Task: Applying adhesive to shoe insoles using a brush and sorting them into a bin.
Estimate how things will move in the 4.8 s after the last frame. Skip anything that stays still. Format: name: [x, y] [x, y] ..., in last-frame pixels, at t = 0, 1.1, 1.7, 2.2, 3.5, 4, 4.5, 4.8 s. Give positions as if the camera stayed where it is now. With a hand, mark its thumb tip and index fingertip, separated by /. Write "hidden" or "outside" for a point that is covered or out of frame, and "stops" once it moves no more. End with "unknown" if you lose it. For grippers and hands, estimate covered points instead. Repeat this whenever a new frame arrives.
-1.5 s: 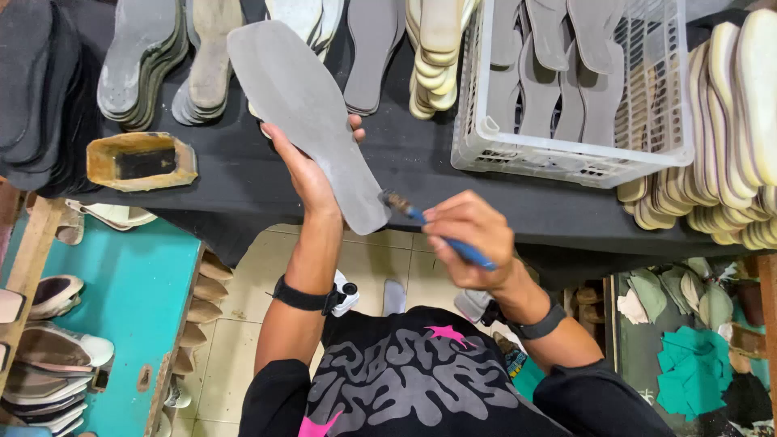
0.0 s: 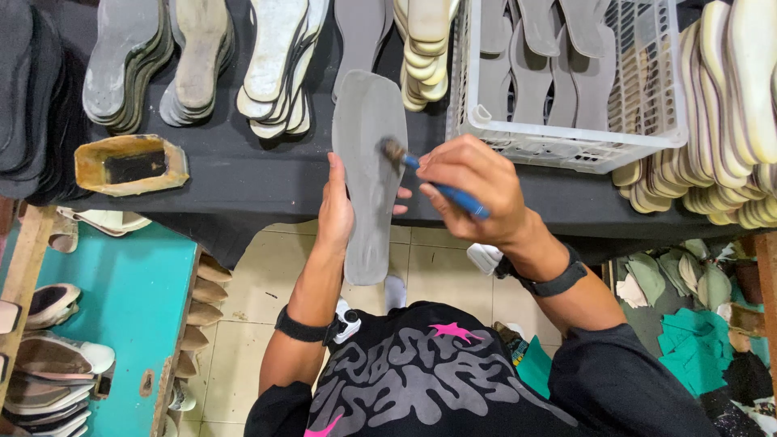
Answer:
blue-handled glue brush: [435, 180] [407, 227] [430, 187] [428, 189] [450, 142] [450, 170] [442, 185] [426, 208]
gray foam insole: [369, 172] [349, 187] [364, 191] [363, 196] [379, 208] [375, 204] [373, 208] [372, 211]
left hand: [328, 156]/[387, 158] [311, 165]/[362, 174] [332, 168]/[375, 178] [336, 172]/[375, 188] [348, 178]/[394, 203] [341, 177]/[386, 191] stops
right hand: [421, 184]/[426, 174] [399, 232]/[401, 226] [422, 192]/[424, 183] [421, 196]/[423, 188] [441, 147]/[445, 132] [443, 171]/[442, 164] [436, 191]/[436, 182] [427, 224]/[418, 211]

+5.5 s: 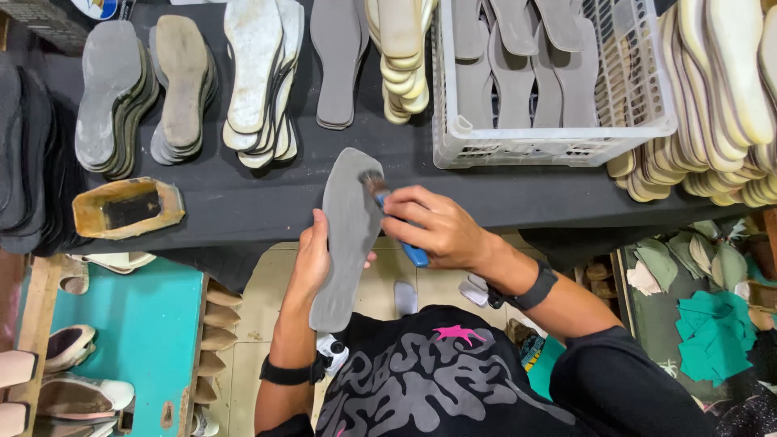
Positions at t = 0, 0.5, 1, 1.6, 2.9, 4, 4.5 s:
blue-handled glue brush: [393, 217] [339, 198] [294, 225] [204, 218] [220, 240] [164, 265] [148, 271]
gray foam insole: [348, 237] [303, 230] [261, 220] [220, 228] [230, 219] [161, 174] [106, 179]
left hand: [314, 209]/[362, 222] [263, 202]/[321, 216] [224, 187]/[280, 210] [185, 194]/[241, 211] [187, 192]/[243, 201] [97, 162]/[183, 163] [31, 177]/[131, 168]
right hand: [399, 239]/[386, 223] [346, 220]/[324, 201] [279, 238]/[265, 229] [191, 238]/[162, 224] [197, 246]/[190, 240] [147, 274]/[131, 264] [120, 274]/[108, 271]

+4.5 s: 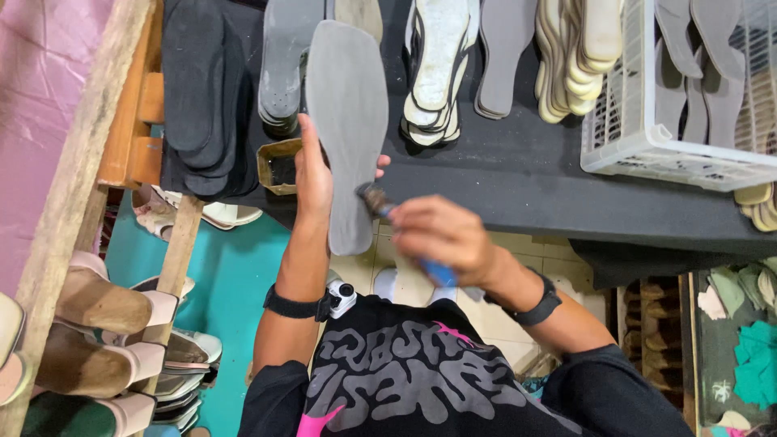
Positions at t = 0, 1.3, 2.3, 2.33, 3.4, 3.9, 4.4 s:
blue-handled glue brush: [407, 233] [318, 164] [343, 166] stops
gray foam insole: [348, 134] [260, 220] [652, 207] [664, 209] outside [669, 60] [625, 108]
left hand: [297, 118]/[362, 126] [206, 212]/[261, 195] [647, 164]/[661, 202] [661, 164]/[673, 203] outside outside outside/[712, 1]
right hand: [407, 232]/[407, 228] [335, 224]/[297, 183] [678, 231]/[677, 217] [690, 231]/[689, 218] outside [695, 58]/[700, 53] [651, 103]/[658, 98]

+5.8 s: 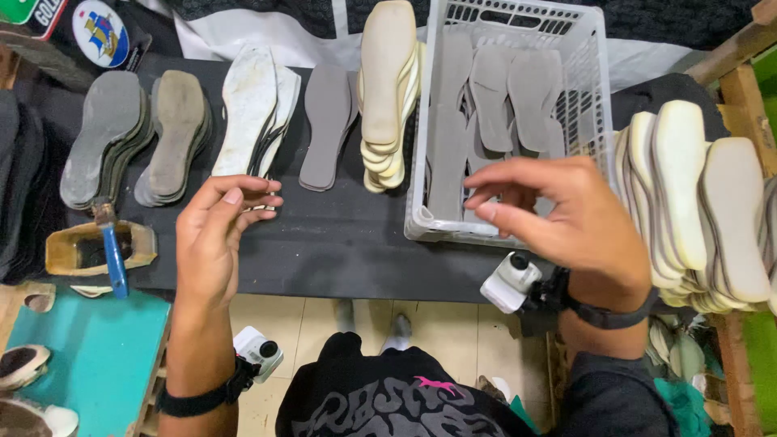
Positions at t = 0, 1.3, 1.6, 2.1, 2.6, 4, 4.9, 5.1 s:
blue-handled glue brush: [112, 248] [112, 248] [112, 248] [98, 237] [85, 226] [83, 234] [90, 231] [77, 243]
gray foam insole: [325, 124] [299, 116] [156, 157] [27, 256] outside [21, 274] outside outside
left hand: [235, 190]/[259, 185] [91, 279]/[116, 275] [82, 248]/[104, 215] outside/[52, 234] outside/[19, 271] outside/[31, 261] outside outside
right hand: [486, 207]/[475, 181] [280, 157]/[320, 140] [163, 247]/[188, 219] [47, 323]/[60, 286] [100, 281]/[40, 276] [39, 249]/[26, 239] [41, 244]/[34, 240] [23, 257]/[13, 252]

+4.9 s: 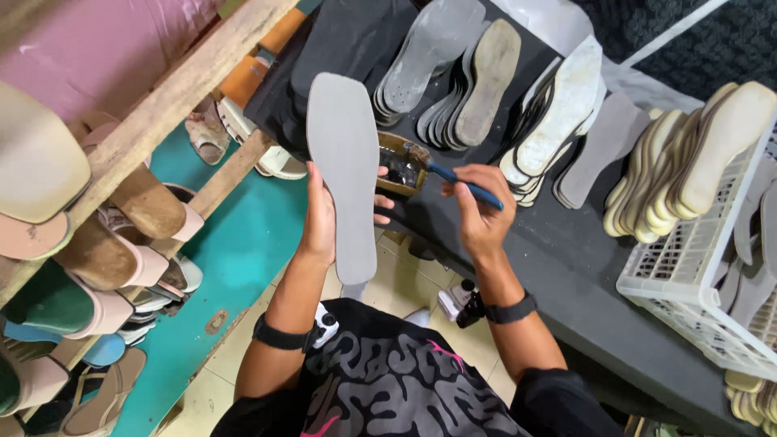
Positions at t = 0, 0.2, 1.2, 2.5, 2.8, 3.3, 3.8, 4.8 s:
blue-handled glue brush: [455, 178] [445, 184] [453, 180] outside outside outside outside outside
gray foam insole: [346, 174] [343, 182] [348, 183] [597, 286] [632, 328] [643, 346] [621, 353] [652, 368]
left hand: [307, 163]/[372, 156] [296, 159]/[369, 148] [305, 150]/[378, 147] [608, 243]/[627, 267] [645, 287]/[659, 316] [653, 309]/[666, 329] [629, 322]/[635, 325] [656, 325]/[679, 340]
right hand: [460, 183]/[459, 177] [442, 186]/[441, 178] [443, 188]/[450, 180] [756, 341]/[769, 338] outside outside outside outside

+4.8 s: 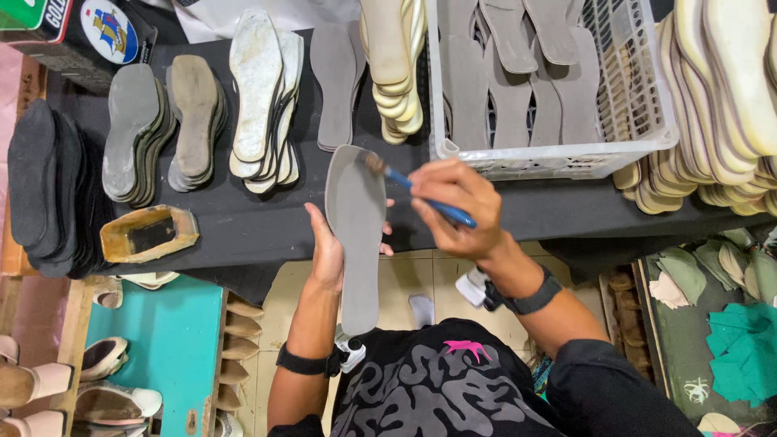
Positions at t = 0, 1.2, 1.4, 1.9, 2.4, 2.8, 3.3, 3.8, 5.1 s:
blue-handled glue brush: [420, 192] [362, 293] [364, 258] [354, 287] [355, 298] [342, 304] [331, 299] [329, 294] [242, 337]
gray foam insole: [357, 235] [333, 243] [338, 241] [329, 246] [320, 242] [319, 236] [313, 213] [310, 203] [238, 210]
left hand: [306, 204]/[376, 190] [287, 208]/[350, 195] [292, 205]/[356, 193] [282, 211]/[344, 199] [268, 211]/[333, 191] [268, 206]/[332, 186] [258, 182]/[329, 163] [253, 171]/[331, 153] [176, 174]/[259, 159]
right hand: [410, 202]/[413, 193] [367, 309]/[359, 302] [363, 276]/[358, 267] [355, 301]/[345, 296] [358, 310]/[346, 306] [353, 322]/[338, 313] [342, 312]/[328, 305] [331, 306]/[324, 302] [257, 350]/[239, 344]

